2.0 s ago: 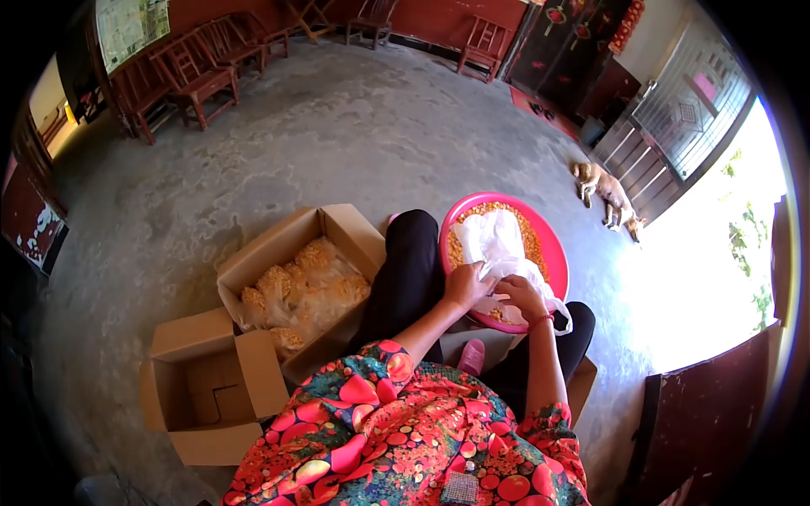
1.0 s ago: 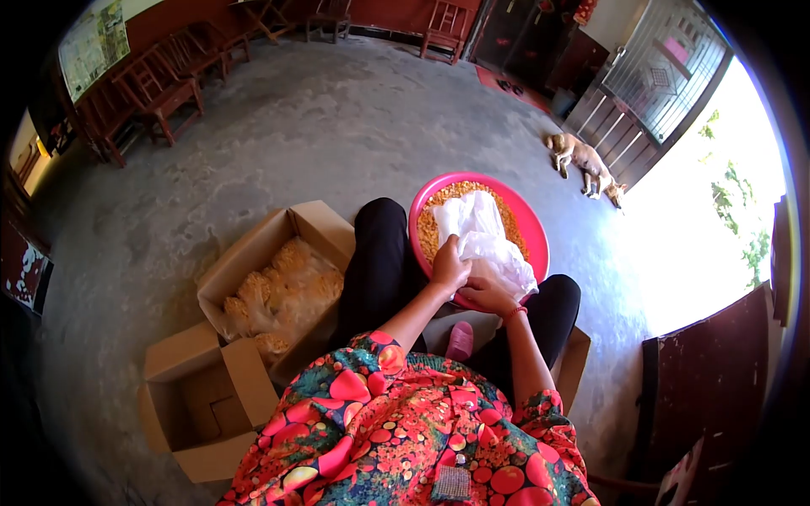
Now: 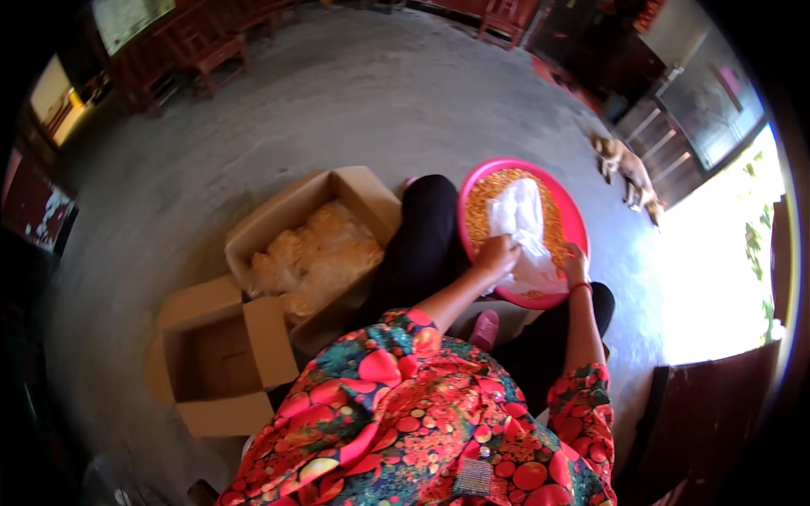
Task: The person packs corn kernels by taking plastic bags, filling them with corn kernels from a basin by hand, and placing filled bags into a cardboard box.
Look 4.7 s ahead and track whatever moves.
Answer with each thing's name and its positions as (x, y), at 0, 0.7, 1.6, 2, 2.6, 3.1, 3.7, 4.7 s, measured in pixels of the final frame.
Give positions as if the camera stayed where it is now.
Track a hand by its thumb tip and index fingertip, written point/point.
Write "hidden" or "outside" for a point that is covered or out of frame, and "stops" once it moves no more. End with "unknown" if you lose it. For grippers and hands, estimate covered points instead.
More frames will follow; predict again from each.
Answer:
right hand: (563, 257)/(562, 245) (556, 250)/(549, 246) (522, 251)/(517, 249) (558, 246)/(549, 242) (533, 270)/(537, 262) (531, 263)/(527, 262) (560, 253)/(555, 253) (557, 296)/(573, 271)

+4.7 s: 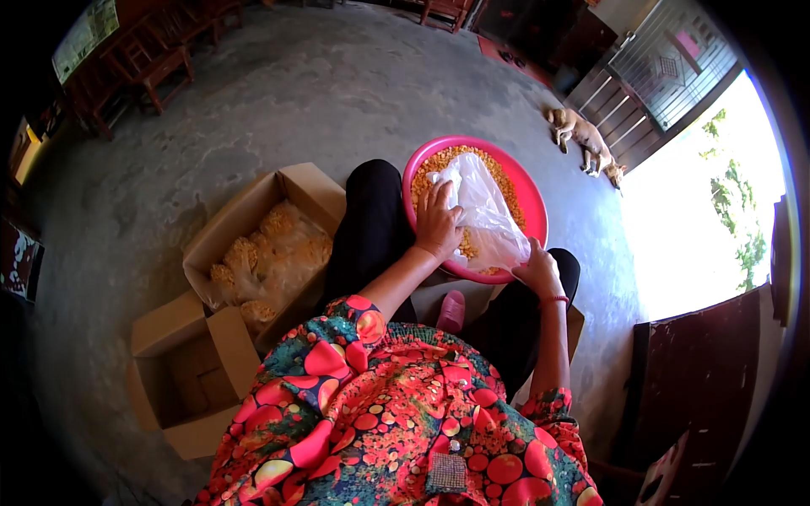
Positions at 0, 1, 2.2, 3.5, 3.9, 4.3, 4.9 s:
left hand: (460, 222)/(459, 212) (451, 219)/(447, 206) (461, 225)/(446, 225) (457, 222)/(448, 203) (457, 222)/(448, 207) (457, 223)/(447, 214) (456, 222)/(446, 222)
right hand: (518, 267)/(531, 240) (491, 262)/(495, 264) (489, 232)/(484, 242) (486, 254)/(490, 255) (479, 256)/(482, 254) (478, 259)/(480, 260) (484, 240)/(482, 252)

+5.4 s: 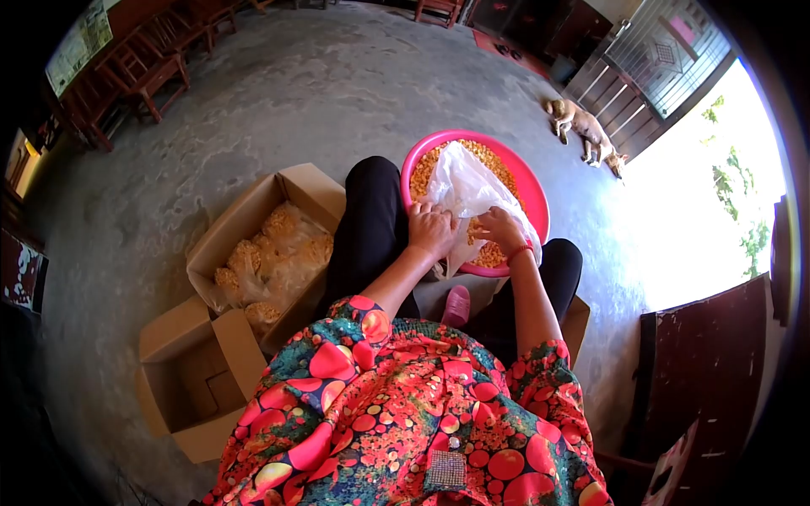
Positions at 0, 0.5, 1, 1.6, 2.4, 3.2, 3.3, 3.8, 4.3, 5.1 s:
right hand: (471, 226)/(476, 218) (482, 255)/(484, 254) (466, 257)/(477, 253) (490, 240)/(484, 243) (493, 225)/(487, 233) (465, 260)/(479, 255) (466, 260)/(480, 256) (483, 252)/(481, 255) (477, 216)/(474, 222) (467, 259)/(478, 252)

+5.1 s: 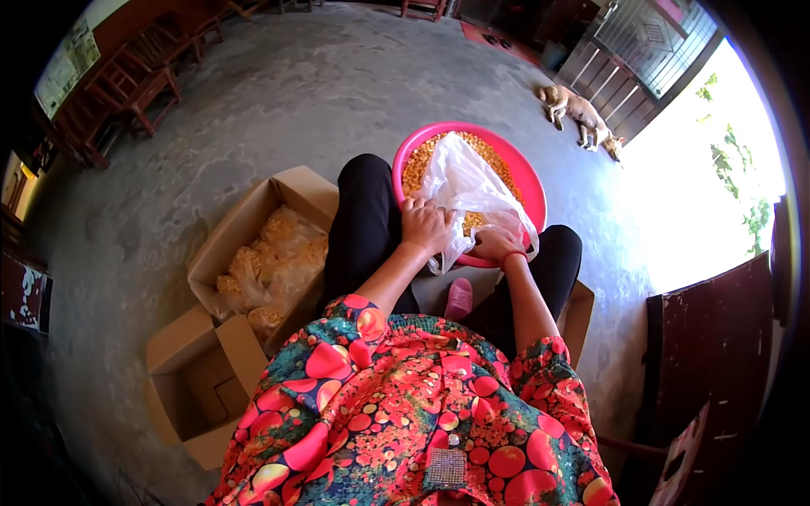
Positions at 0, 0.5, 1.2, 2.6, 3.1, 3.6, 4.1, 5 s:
left hand: (452, 212)/(439, 215) (453, 213)/(440, 216) (452, 212)/(440, 216) (453, 213)/(440, 214) (452, 213)/(440, 215) (452, 213)/(440, 214) (452, 213)/(440, 212) (445, 217)/(445, 199)
right hand: (464, 252)/(476, 244) (473, 243)/(479, 245) (486, 215)/(486, 223) (464, 249)/(475, 245) (478, 244)/(475, 246) (478, 216)/(477, 217) (495, 217)/(492, 214) (502, 223)/(510, 222)

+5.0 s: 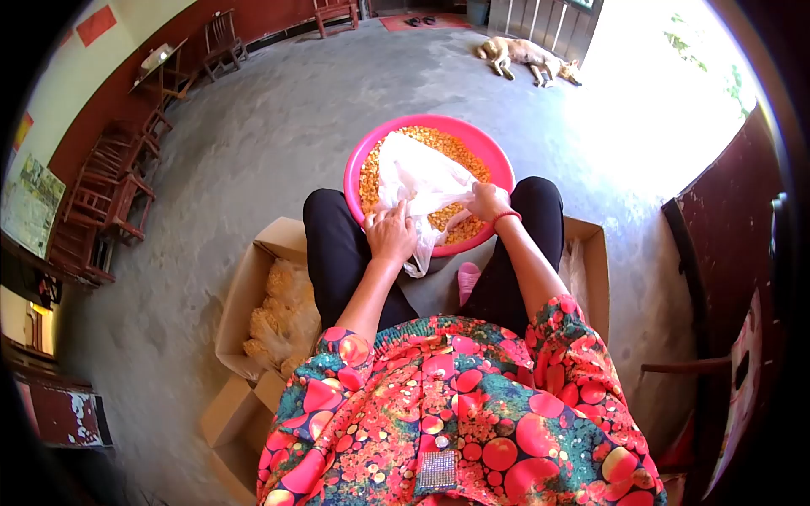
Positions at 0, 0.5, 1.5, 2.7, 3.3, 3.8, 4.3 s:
left hand: (407, 219)/(402, 201) (421, 221)/(394, 185) (418, 223)/(409, 190) (434, 231)/(417, 198) (428, 229)/(425, 202) stops
right hand: (468, 200)/(477, 195) (435, 154)/(431, 154) (463, 207)/(463, 200) (465, 186)/(457, 184) (458, 190)/(454, 197) (451, 195)/(446, 191) (444, 222)/(450, 222)

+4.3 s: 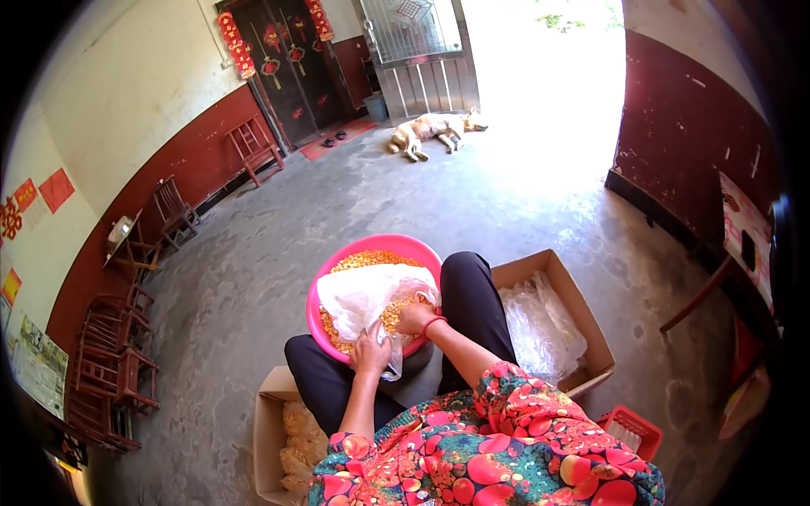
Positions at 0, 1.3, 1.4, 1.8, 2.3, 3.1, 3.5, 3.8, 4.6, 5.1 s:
right hand: (398, 327)/(405, 323) (398, 306)/(395, 311) (396, 305)/(394, 308) (390, 324)/(385, 325) (395, 321)/(402, 322) (419, 334)/(420, 323) (415, 329)/(397, 308) (414, 331)/(409, 305) (393, 311)/(391, 314) (389, 312)/(386, 313)

